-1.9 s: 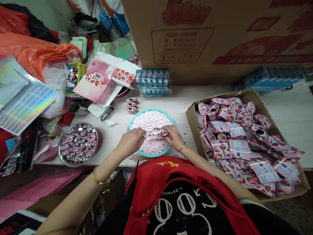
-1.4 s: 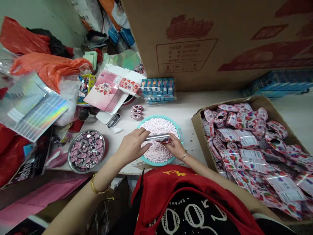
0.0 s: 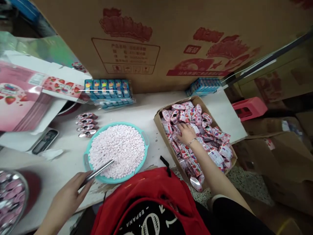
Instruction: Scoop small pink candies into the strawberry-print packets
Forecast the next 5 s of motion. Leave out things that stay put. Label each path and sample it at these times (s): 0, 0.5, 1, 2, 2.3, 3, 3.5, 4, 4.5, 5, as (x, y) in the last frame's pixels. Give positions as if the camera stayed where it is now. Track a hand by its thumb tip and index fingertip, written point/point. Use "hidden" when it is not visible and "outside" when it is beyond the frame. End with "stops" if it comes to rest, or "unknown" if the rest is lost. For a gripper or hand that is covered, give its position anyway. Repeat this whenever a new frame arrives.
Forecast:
narrow metal scoop: (98, 172) (114, 163) (119, 161) (117, 155) (109, 164) (122, 157) (124, 157) (121, 156) (72, 139) (91, 139)
teal basket of pink candies: (117, 152) (117, 152) (117, 152) (117, 152) (117, 152) (117, 152) (117, 152) (117, 152) (124, 153) (138, 153)
strawberry-print packet: (180, 129) (182, 129) (146, 143) (137, 149) (145, 144) (144, 143) (137, 149) (132, 152) (78, 142) (92, 141)
left hand: (94, 178)/(96, 172) (115, 166)/(116, 162) (115, 167)/(114, 161) (102, 168)/(106, 166) (105, 169)/(107, 166) (113, 166)/(113, 161) (112, 165)/(113, 164) (118, 167)/(115, 152) (71, 148)/(67, 142) (87, 146)/(86, 141)
right hand: (179, 134)/(179, 125) (185, 132)/(185, 128) (148, 148)/(147, 140) (142, 156)/(141, 144) (148, 153)/(149, 141) (143, 151)/(145, 142) (138, 154)/(135, 148) (130, 158)/(130, 150) (135, 130)/(138, 133) (157, 142)/(157, 145)

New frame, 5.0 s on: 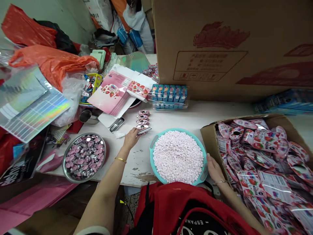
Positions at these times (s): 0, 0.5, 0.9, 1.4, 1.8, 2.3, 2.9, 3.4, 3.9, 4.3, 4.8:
narrow metal scoop: (144, 131) (160, 153) (166, 166) (175, 159) (181, 158) (192, 164) (181, 157) (177, 155) (186, 159) (195, 163) (200, 166)
strawberry-print packet: hidden hidden (230, 143) (243, 173) (223, 172) (215, 170) (220, 171) (220, 166) (220, 166) (215, 170) (215, 178)
left hand: (140, 135)/(140, 130) (156, 158)/(156, 152) (162, 170)/(161, 168) (176, 160)/(176, 157) (181, 161)/(180, 157) (186, 168)/(186, 163) (174, 161)/(173, 159) (179, 156)/(180, 153) (180, 161)/(180, 156) (185, 165)/(185, 164) (191, 174)/(193, 159)
right hand: (207, 155)/(202, 157) (214, 167)/(213, 164) (224, 142)/(225, 135) (246, 170)/(238, 160) (222, 164)/(218, 159) (214, 162)/(211, 159) (218, 165)/(213, 161) (222, 163)/(218, 161) (220, 163)/(216, 160) (209, 164)/(205, 159) (206, 165)/(200, 165)

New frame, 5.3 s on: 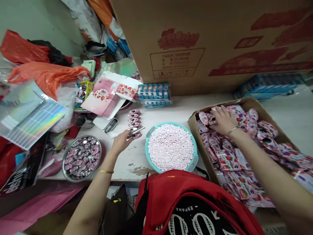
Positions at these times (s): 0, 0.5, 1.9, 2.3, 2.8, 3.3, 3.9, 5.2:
narrow metal scoop: (136, 132) (139, 137) (174, 150) (179, 152) (161, 150) (170, 150) (178, 152) (135, 134)
strawberry-print packet: (213, 119) (220, 122) (188, 150) (183, 151) (194, 150) (194, 149) (184, 152) (135, 139)
left hand: (135, 137)/(134, 132) (136, 141)/(136, 137) (167, 154)/(167, 151) (168, 152)/(171, 152) (159, 152)/(159, 151) (164, 154)/(164, 150) (168, 151)/(170, 154) (136, 140)/(132, 135)
right hand: (210, 124)/(208, 112) (218, 128)/(219, 128) (190, 155)/(187, 146) (187, 155)/(182, 147) (193, 154)/(193, 145) (193, 153)/(193, 144) (186, 155)/(183, 146) unknown

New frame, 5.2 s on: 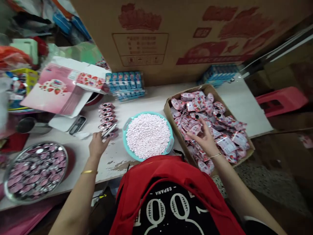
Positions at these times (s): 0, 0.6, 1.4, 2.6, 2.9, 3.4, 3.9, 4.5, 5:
narrow metal scoop: (109, 131) (142, 142) (148, 138) (144, 139) (144, 140) (152, 136) (155, 135) (139, 125) (110, 136)
strawberry-print packet: hidden (175, 147) (168, 134) (168, 134) (170, 132) (162, 134) (160, 136) (147, 136) (111, 139)
left hand: (111, 136)/(106, 131) (140, 145)/(140, 143) (143, 143)/(143, 139) (145, 141)/(146, 138) (146, 141)/(146, 138) (146, 141)/(146, 138) (144, 138)/(146, 140) (147, 132)/(143, 134) (110, 142)/(106, 141)

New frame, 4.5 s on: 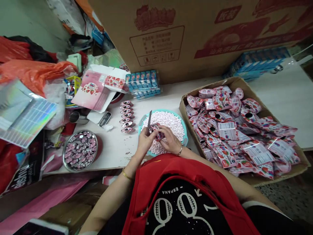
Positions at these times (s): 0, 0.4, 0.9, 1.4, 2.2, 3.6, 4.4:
narrow metal scoop: (149, 121) (126, 130) (131, 131) (150, 140) (126, 140) (160, 137) (163, 133)
strawberry-print packet: (157, 133) (127, 133) (129, 133) (127, 135) stops
strawberry-print packet: hidden (239, 123) (234, 125) (188, 141) (180, 137) (187, 134) (172, 134)
left hand: (156, 129)/(153, 130) (126, 135)/(123, 134) (128, 137)/(127, 133) (150, 142)/(150, 140) (125, 146)/(125, 143) (156, 139)/(156, 136) (156, 135)/(156, 136)
right hand: (160, 139)/(157, 129) (225, 124)/(238, 122) (224, 127)/(236, 123) (185, 144)/(190, 137) (178, 142)/(182, 136) (184, 137)/(187, 132) (174, 137)/(171, 131)

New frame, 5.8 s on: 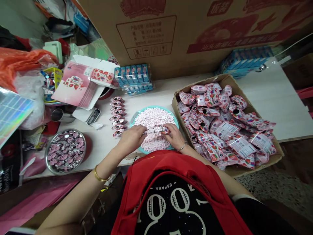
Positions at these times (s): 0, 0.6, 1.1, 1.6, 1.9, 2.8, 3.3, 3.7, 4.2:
narrow metal scoop: (153, 131) (157, 132) (115, 143) (120, 134) (133, 145) (152, 134) (156, 132) (139, 132) (150, 133)
strawberry-print packet: (163, 130) (162, 135) (115, 146) (120, 137) stops
strawberry-print packet: hidden (205, 127) (200, 126) (202, 125) (211, 122) (171, 131) (164, 133) (170, 123) (162, 126)
left hand: (146, 134)/(146, 131) (152, 139)/(152, 125) (115, 149)/(112, 146) (121, 139)/(116, 132) (127, 148)/(129, 145) (145, 139)/(146, 135) (146, 134)/(147, 136) (132, 134)/(133, 134) (151, 135)/(152, 132)
right hand: (165, 133)/(162, 127) (155, 138)/(153, 132) (196, 129)/(199, 117) (199, 128)/(202, 117) (206, 124)/(213, 115) (173, 134)/(172, 128) (166, 136)/(162, 130) (169, 127)/(171, 121) (163, 128)/(165, 123)

